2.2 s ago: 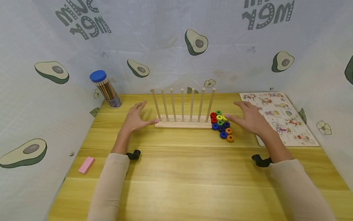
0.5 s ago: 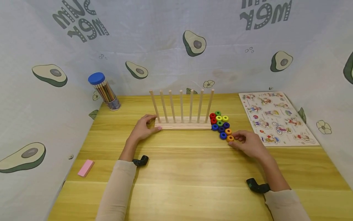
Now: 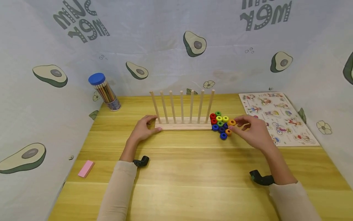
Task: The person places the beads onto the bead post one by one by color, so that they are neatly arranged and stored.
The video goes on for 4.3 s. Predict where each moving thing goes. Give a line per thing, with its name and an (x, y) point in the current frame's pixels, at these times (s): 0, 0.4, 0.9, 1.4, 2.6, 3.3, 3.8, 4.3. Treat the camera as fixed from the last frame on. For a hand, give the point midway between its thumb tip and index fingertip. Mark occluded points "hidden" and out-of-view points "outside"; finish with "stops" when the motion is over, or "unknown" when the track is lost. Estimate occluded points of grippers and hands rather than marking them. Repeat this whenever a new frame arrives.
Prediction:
orange bead: (232, 123) (215, 103) (182, 92) (157, 89) (159, 121) stops
right hand: (238, 125) (222, 105) (188, 95) (162, 91) (165, 91) (227, 102) (237, 123) (236, 129)

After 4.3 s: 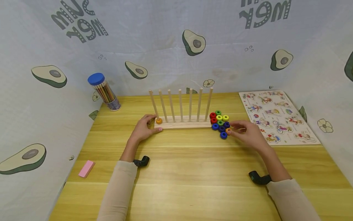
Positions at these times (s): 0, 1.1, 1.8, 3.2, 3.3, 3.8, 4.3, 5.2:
orange bead: (228, 131) (229, 131) (228, 110) (150, 88) (149, 88) (149, 89) (158, 118) (158, 118)
right hand: (236, 128) (236, 131) (234, 109) (154, 89) (154, 89) (155, 89) (155, 92) (214, 93)

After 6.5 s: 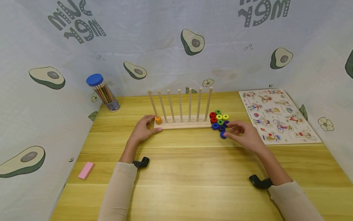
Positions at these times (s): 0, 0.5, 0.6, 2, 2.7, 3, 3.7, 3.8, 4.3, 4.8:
blue bead: (223, 135) (224, 134) (224, 135) (217, 96) (172, 86) (162, 88) (166, 121) stops
right hand: (233, 130) (231, 135) (230, 136) (223, 97) (177, 86) (166, 88) (163, 91) (164, 90) (191, 86) (225, 99)

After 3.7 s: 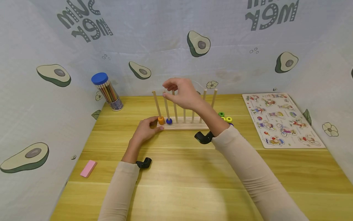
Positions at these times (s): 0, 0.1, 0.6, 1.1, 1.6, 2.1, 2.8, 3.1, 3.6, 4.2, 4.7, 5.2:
blue bead: (218, 129) (218, 129) (218, 129) (218, 129) (218, 129) (218, 129) (219, 128) (219, 127) (228, 115) (214, 89) (180, 88) (164, 89)
right hand: (169, 91) (169, 91) (197, 87) (231, 101) (230, 122) (228, 127) (226, 130) (226, 128) (235, 116) (221, 90) (186, 88) (169, 89)

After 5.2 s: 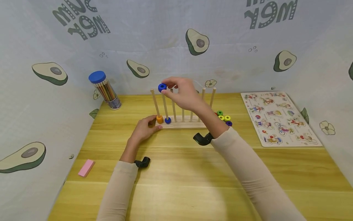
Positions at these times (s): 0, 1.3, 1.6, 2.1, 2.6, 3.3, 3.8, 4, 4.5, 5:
blue bead: (163, 88) (167, 118) stops
dark purple bead: (223, 130) (223, 130) (223, 130) (223, 130) (223, 130) (223, 130) (224, 130) (224, 131) (226, 129) (233, 117)
right hand: (167, 88) (185, 88) (209, 87) (235, 101) (239, 116) (234, 127) (232, 131) (231, 132) (233, 131) (240, 117)

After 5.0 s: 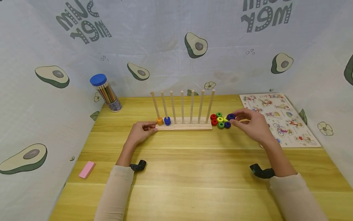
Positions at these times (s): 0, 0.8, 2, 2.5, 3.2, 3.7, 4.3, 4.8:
dark purple bead: (231, 117) (207, 88) (173, 88) (173, 119) stops
right hand: (239, 118) (215, 89) (178, 89) (178, 92) (207, 90) (234, 103) (235, 119) (233, 124)

